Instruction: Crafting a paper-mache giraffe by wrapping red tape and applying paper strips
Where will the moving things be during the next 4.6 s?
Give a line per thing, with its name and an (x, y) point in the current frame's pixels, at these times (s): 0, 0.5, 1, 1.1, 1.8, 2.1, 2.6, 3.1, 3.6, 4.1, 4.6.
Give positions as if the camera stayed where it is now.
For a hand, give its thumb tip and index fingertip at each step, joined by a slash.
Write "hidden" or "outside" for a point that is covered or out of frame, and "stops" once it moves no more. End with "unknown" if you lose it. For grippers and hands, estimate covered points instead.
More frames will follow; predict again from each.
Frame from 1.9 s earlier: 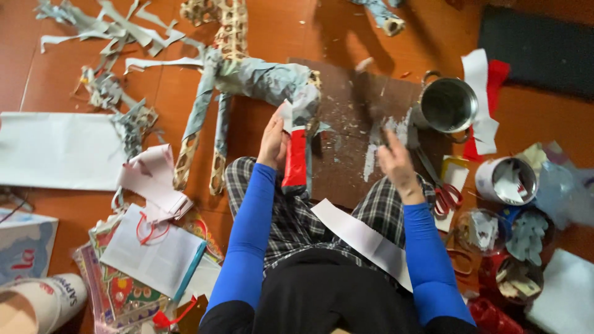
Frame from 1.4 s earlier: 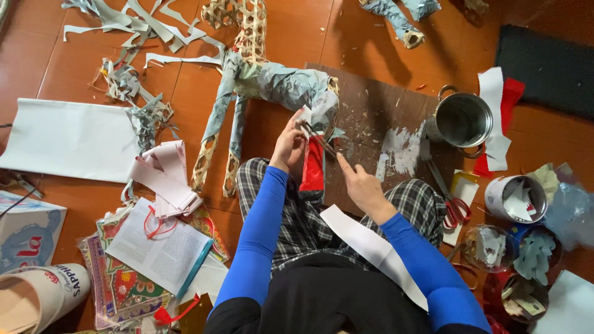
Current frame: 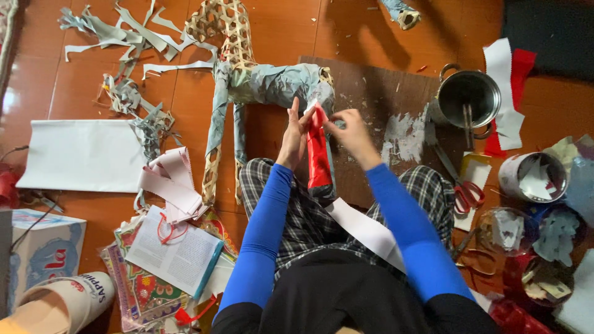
paper-mache giraffe on a woven bamboo frame: (277, 85) (276, 84) (278, 89) (278, 88) (277, 81) (277, 77) (278, 74) (278, 80) (275, 79) (272, 80) (274, 72)
left hand: (288, 109)/(295, 96) (329, 141)/(304, 127) (329, 145)/(308, 128) (329, 145)/(308, 130) (324, 140)/(317, 116) (321, 148)/(303, 126) (316, 157)/(308, 145) (314, 162)/(311, 148) (314, 162)/(310, 147) (310, 158)/(300, 145) (319, 161)/(307, 144)
right hand: (328, 123)/(334, 119) (324, 110)/(326, 117) (330, 116)/(308, 120) (330, 117)/(307, 122) (314, 92)/(341, 90) (342, 91)/(345, 94) (325, 118)/(330, 111) (326, 117)/(325, 116) (329, 120)/(325, 112) (313, 108)/(315, 117) (322, 106)/(305, 116)

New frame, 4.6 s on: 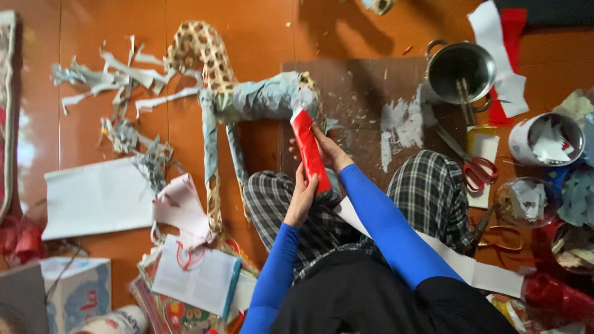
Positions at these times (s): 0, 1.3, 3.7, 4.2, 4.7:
paper-mache giraffe on a woven bamboo frame: (260, 99) (260, 66) (330, 63) stops
left hand: (317, 174)/(304, 160) (179, 149)/(184, 144) unknown
right hand: (310, 121)/(298, 133) (324, 125)/(323, 117) (581, 275)/(578, 277) (590, 264)/(590, 266) outside

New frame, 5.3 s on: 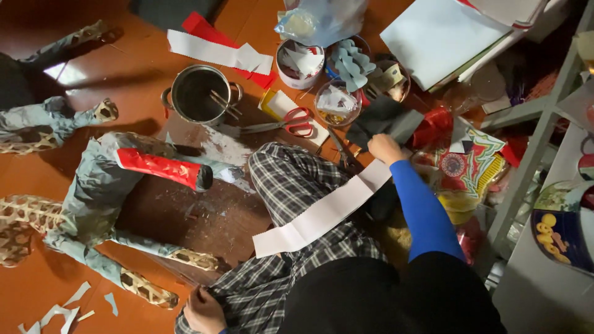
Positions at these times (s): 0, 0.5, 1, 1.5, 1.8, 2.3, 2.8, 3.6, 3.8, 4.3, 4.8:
black paper sheet: (382, 121) (362, 115) stops
black paper sheet: hidden hidden (392, 46) (233, 207) (206, 249) (225, 257) (211, 245) (248, 257) (257, 249) (236, 251) (221, 255)
left hand: (200, 288)/(197, 287) (200, 299)/(197, 297) (201, 304)/(197, 301) (245, 253)/(230, 240) (216, 258)/(211, 251) (198, 274)/(194, 268) (200, 276)/(182, 284) (236, 263)/(239, 258) (242, 260)/(244, 256) (222, 270)/(221, 265) (211, 273)/(222, 259)
right hand: (372, 141)/(376, 145) (385, 83)/(382, 82) (397, 53)/(400, 45) (240, 220)/(239, 217) (205, 252)/(216, 237) (231, 243)/(210, 237) (216, 228)/(213, 223) (199, 260)/(194, 257) (181, 256)/(176, 251) (230, 236)/(238, 234) (209, 239)/(192, 232)

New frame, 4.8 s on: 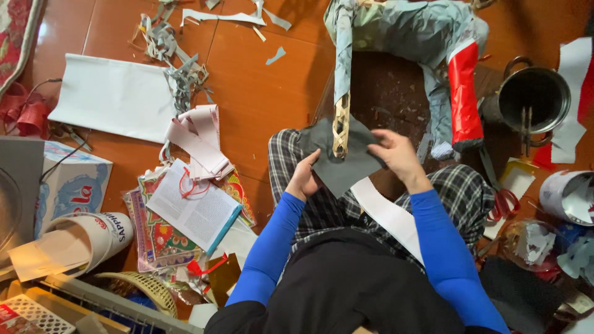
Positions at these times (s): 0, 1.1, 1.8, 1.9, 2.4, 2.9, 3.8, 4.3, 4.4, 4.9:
paper-mache giraffe on a woven bamboo frame: (399, 26) (388, 45) (397, 39) (399, 35) (402, 49) (403, 53) (423, 35) (427, 29) (427, 26) (437, 14)
black paper sheet: (342, 156) (342, 146) (350, 146) (353, 147) (356, 152) (348, 156) (343, 155) (341, 158) (340, 159) (347, 157)
long red paper strip with white backing: (394, 219) (394, 219) (394, 219) (394, 219) (394, 219) (394, 219) (421, 241) (498, 200) (544, 167) (498, 120)
left hand: (317, 145)/(329, 151) (343, 127)/(330, 130) (363, 126)/(334, 105) (362, 126)/(335, 108) (365, 130)/(343, 113) (356, 127)/(342, 116) (358, 136)/(351, 123) (360, 131)/(352, 124) (359, 131)/(351, 125) (365, 132)/(366, 115)
right hand: (367, 149)/(371, 129) (341, 126)/(346, 118) (364, 120)/(358, 118) (387, 126)/(380, 118) (361, 141)/(366, 142) (352, 137)/(357, 133) (395, 193)/(399, 190) (503, 142)/(495, 144) (579, 101)/(578, 106) (520, 75)/(528, 73)

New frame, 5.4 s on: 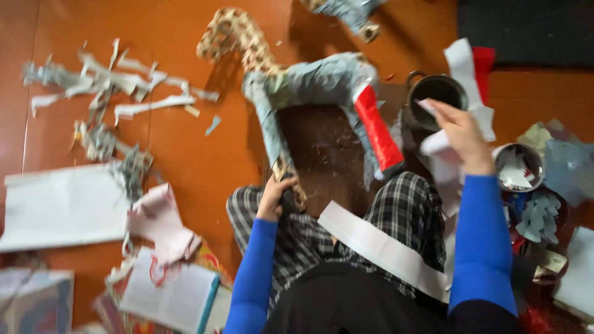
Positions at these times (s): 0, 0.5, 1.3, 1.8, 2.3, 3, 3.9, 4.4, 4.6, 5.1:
paper-mache giraffe on a woven bamboo frame: (311, 82) (299, 100) (301, 91) (301, 91) (301, 96) (305, 99) (293, 106) (300, 99) (297, 95) (304, 94)
long red paper strip with white backing: (445, 172) (353, 218) (350, 173) (355, 184) (357, 190) (362, 203) (243, 136) (304, 161) (304, 162) (281, 184)
left hand: (295, 180)/(287, 171) (239, 185)/(254, 181) (268, 190)/(270, 193) (275, 196)/(264, 193) (286, 187)/(280, 182) (277, 192)/(283, 185) (288, 141)/(285, 124) (296, 184)/(279, 180) (292, 186)/(276, 181) (297, 188)/(264, 176)
right hand: (437, 118)/(428, 105) (278, 198)/(265, 191) (303, 182)/(311, 184) (299, 189)/(308, 193) (298, 190)/(306, 196) (279, 179)/(279, 187) (264, 197)/(280, 173) (294, 176)/(299, 188) (301, 180)/(301, 194) (278, 161)/(278, 176)

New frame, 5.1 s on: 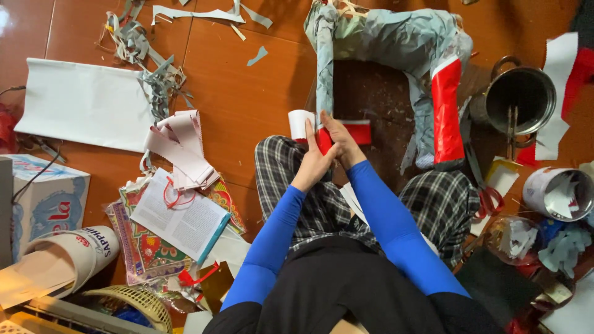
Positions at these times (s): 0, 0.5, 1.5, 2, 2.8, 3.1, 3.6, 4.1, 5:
paper-mache giraffe on a woven bamboo frame: (382, 37) (373, 45) (376, 42) (387, 46) (382, 41) (381, 43) (385, 45) (379, 48) (386, 48)
long red paper strip with white backing: (323, 135) (326, 88) (353, 115) (304, 119) (330, 114) (316, 122) (316, 132) (320, 102) (320, 129)
left hand: (341, 145)/(308, 122) (363, 96)/(369, 71) (328, 136)/(309, 116) (294, 101)/(268, 77) (328, 121)/(312, 104) (336, 127)/(305, 94) (329, 80)/(318, 33) (329, 97)/(311, 85) (306, 79)/(265, 57)
right hand: (324, 110)/(318, 125) (312, 132)/(327, 120) (308, 116)/(316, 110) (317, 114)/(322, 106) (335, 104)/(329, 105) (312, 85)/(308, 96) (314, 106)/(315, 99) (329, 93)/(327, 105) (309, 86)/(314, 83)

